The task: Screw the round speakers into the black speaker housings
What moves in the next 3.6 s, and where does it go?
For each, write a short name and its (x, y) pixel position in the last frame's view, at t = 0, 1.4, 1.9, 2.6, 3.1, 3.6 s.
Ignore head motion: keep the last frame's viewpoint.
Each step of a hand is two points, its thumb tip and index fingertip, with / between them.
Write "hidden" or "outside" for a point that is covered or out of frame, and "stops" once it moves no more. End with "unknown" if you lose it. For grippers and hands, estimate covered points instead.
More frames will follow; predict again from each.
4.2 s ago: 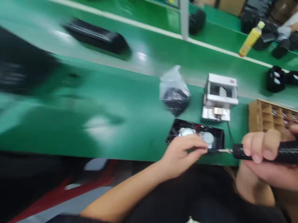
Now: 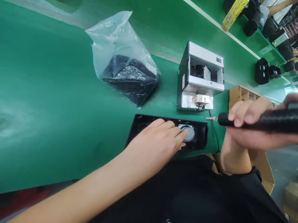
black electric screwdriver: (263, 121) hidden (203, 118) (194, 113) (198, 117) (198, 130)
left hand: (183, 139)/(183, 138) (183, 138)/(185, 144) (156, 151)/(154, 119) (153, 146)/(152, 121) (159, 147)/(153, 122) (159, 150)/(154, 123)

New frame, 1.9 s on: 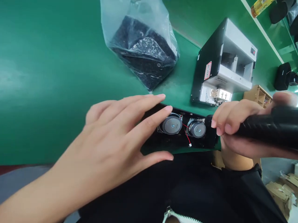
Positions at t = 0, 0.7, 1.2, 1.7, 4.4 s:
black electric screwdriver: (258, 127) (237, 115) (241, 121) (245, 139) outside
left hand: (167, 143)/(172, 109) (165, 138)/(166, 110) (168, 139)/(167, 111) (168, 141)/(168, 112) (171, 122)/(169, 133)
right hand: outside/(288, 102) (293, 134)/(242, 92) (297, 146)/(247, 98) (231, 157)/(242, 123) unknown

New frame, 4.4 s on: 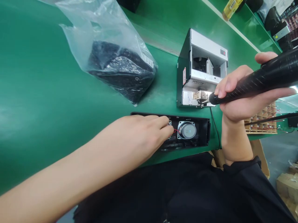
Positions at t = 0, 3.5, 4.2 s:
black electric screwdriver: (258, 81) (207, 145) (201, 164)
black speaker housing with two round speakers: (170, 131) (160, 136) (159, 138)
left hand: (158, 130)/(160, 141) (157, 138)/(160, 135) (156, 133)/(152, 142)
right hand: outside/(254, 59) (225, 179)/(217, 125) (167, 172)/(179, 138)

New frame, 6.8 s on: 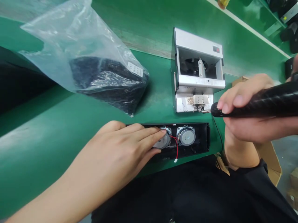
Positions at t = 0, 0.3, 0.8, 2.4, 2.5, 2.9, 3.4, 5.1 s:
black electric screwdriver: hidden (262, 92) (264, 95) hidden (270, 171) (269, 155) (208, 132) hidden
left hand: (157, 143)/(168, 136) (157, 143)/(168, 137) (162, 142)/(167, 138) (177, 156)/(173, 165) (175, 146)/(171, 157) (152, 145)/(159, 132) (160, 145)/(160, 143) (161, 143)/(163, 140)

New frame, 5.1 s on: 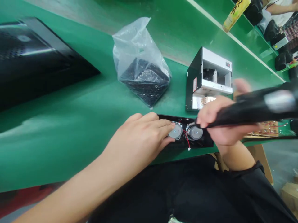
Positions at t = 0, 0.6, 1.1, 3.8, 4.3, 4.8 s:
black electric screwdriver: (251, 109) (259, 86) hidden (258, 89) (253, 108) (221, 117)
black speaker housing with two round speakers: (179, 131) (180, 133) (184, 134) (193, 133) stops
left hand: (171, 134)/(172, 132) (163, 144)/(171, 117) (169, 143)/(175, 118) (180, 147)/(175, 114) (183, 148)/(173, 111) (187, 154)/(178, 113)
right hand: (273, 130)/(227, 86) outside/(252, 71) unknown

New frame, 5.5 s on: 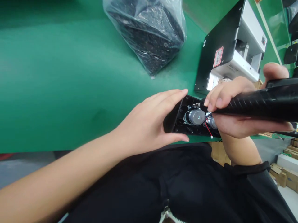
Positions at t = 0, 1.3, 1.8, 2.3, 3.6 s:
black electric screwdriver: (256, 104) (278, 110) (276, 103) (273, 96) outside
left hand: (188, 142)/(187, 90) (187, 142)/(187, 92) (190, 141)/(186, 90) (188, 140)/(185, 92) (181, 135)/(179, 88)
right hand: outside/(270, 69) (287, 145)/(263, 79) unknown

